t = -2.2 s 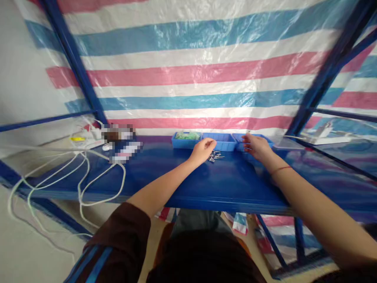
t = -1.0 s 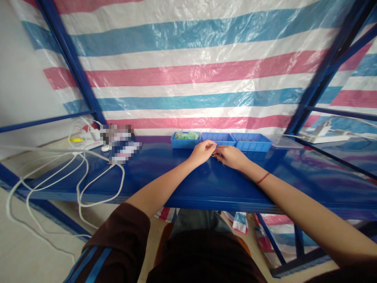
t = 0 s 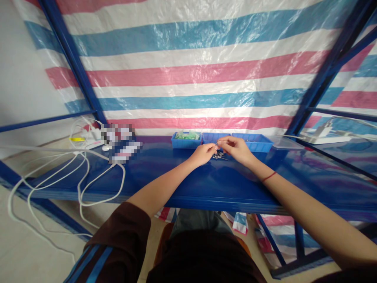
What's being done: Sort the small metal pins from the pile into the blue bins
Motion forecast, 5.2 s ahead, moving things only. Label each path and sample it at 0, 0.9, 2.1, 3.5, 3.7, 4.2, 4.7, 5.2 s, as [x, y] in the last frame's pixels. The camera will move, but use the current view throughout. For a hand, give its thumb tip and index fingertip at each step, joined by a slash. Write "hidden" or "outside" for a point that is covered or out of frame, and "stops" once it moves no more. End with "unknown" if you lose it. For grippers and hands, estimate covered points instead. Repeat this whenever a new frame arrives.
left hand: [217, 148]/[219, 152] [215, 141]/[215, 143] [217, 144]/[217, 146] [216, 151]/[221, 148] [216, 150]/[218, 146] [215, 144]/[216, 144] stops
right hand: [217, 143]/[217, 143] [214, 148]/[214, 153] [220, 140]/[221, 143] [221, 155]/[218, 157] [222, 149]/[221, 150] [217, 147]/[219, 145] [215, 147]/[215, 150] [216, 148]/[216, 154]

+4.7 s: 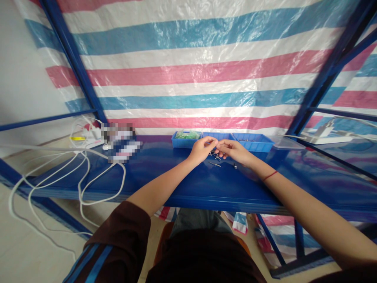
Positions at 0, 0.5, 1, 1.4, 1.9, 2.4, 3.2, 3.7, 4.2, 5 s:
small metal pin: [217, 142] [217, 142] [221, 141] [234, 131] hidden hidden hidden hidden hidden hidden
left hand: [217, 142]/[217, 142] [217, 141]/[216, 142] [216, 142]/[216, 141] [217, 149]/[217, 145] [218, 159]/[217, 161] [217, 148]/[218, 145] [218, 144]/[218, 143] [217, 145]/[218, 146] [227, 164]/[232, 163] [217, 145]/[218, 142]
right hand: [216, 147]/[216, 149] [216, 147]/[216, 154] [219, 143]/[220, 142] [237, 133]/[238, 135] [231, 141]/[229, 143] [218, 152]/[218, 155] [218, 148]/[219, 150] [222, 141]/[224, 146] unknown

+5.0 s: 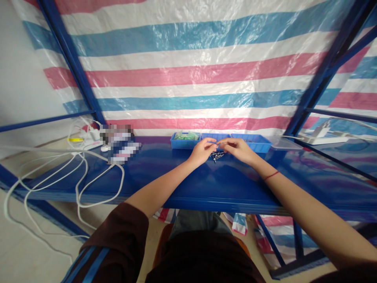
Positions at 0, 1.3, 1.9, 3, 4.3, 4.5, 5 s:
small metal pin: [217, 143] [219, 145] [245, 135] hidden hidden hidden hidden
small metal pin: hidden hidden hidden [219, 146] [228, 138] [236, 137] hidden
left hand: [216, 146]/[217, 142] [219, 146]/[217, 146] [220, 161]/[220, 159] [219, 149]/[217, 148] [218, 153]/[219, 149] [215, 154]/[215, 152] [210, 155]/[209, 156]
right hand: [221, 146]/[217, 146] [220, 148]/[219, 149] [247, 131]/[245, 135] [219, 147]/[219, 147] [228, 137]/[228, 141] [239, 134]/[236, 138] [228, 139]/[227, 145]

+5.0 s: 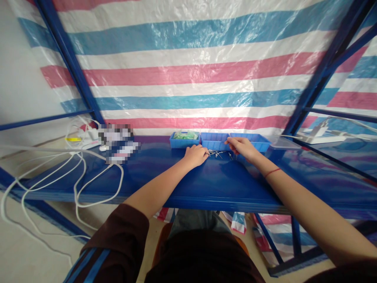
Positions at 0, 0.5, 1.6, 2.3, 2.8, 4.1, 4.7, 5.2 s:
left hand: [208, 155]/[208, 155] [206, 154]/[209, 153] [214, 148]/[215, 150] [218, 150]/[219, 152] [218, 147]/[217, 147] [221, 159]/[224, 156] [215, 148]/[217, 150] [217, 147]/[218, 150]
right hand: [227, 138]/[226, 145] [219, 146]/[219, 152] [216, 150]/[215, 150] [215, 148]/[216, 148] [219, 145]/[217, 145] [226, 138]/[225, 143] [222, 144]/[219, 143] [217, 146]/[218, 147]

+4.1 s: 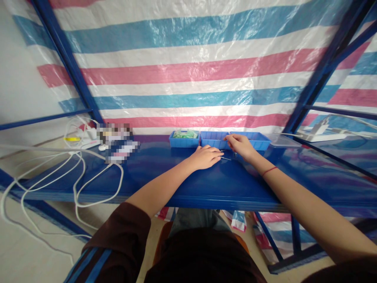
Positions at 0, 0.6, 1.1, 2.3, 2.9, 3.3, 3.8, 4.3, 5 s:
small metal pin: hidden [217, 144] [217, 143] [230, 134] hidden hidden hidden hidden hidden
small metal pin: hidden hidden hidden hidden hidden hidden [215, 142] [216, 142] [244, 133]
left hand: [221, 158]/[224, 155] [215, 146]/[217, 149] [217, 146]/[218, 149] [218, 147]/[218, 142] [214, 159]/[217, 159] [215, 148]/[218, 149] [213, 144]/[213, 144] [217, 146]/[216, 146] [219, 154]/[220, 153]
right hand: [226, 136]/[226, 141] [222, 143]/[219, 142] [217, 144]/[218, 146] [230, 134]/[232, 138] [219, 153]/[221, 156] [216, 154]/[216, 154] [217, 142]/[218, 145] [217, 143]/[217, 143] [243, 132]/[244, 134]

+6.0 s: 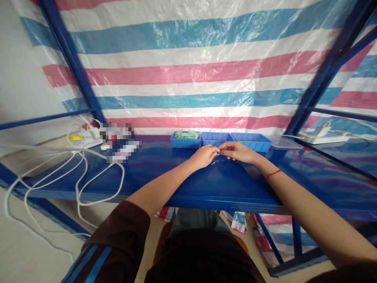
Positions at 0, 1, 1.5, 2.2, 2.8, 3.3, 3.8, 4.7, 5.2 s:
small metal pin: [220, 150] [217, 145] [217, 144] [217, 144] [243, 134] hidden hidden hidden hidden
left hand: [216, 153]/[221, 154] [217, 147]/[219, 150] [219, 148]/[219, 149] [216, 145]/[215, 144] [220, 161]/[218, 158] [216, 159]/[217, 160] [213, 157]/[214, 159] [219, 149]/[219, 152] [218, 146]/[216, 146]
right hand: [221, 153]/[219, 152] [218, 146]/[217, 147] [218, 145]/[219, 147] [218, 146]/[217, 148] [242, 130]/[241, 134] [225, 139]/[227, 147] [221, 145]/[224, 152] [218, 146]/[218, 147] [220, 146]/[220, 150]

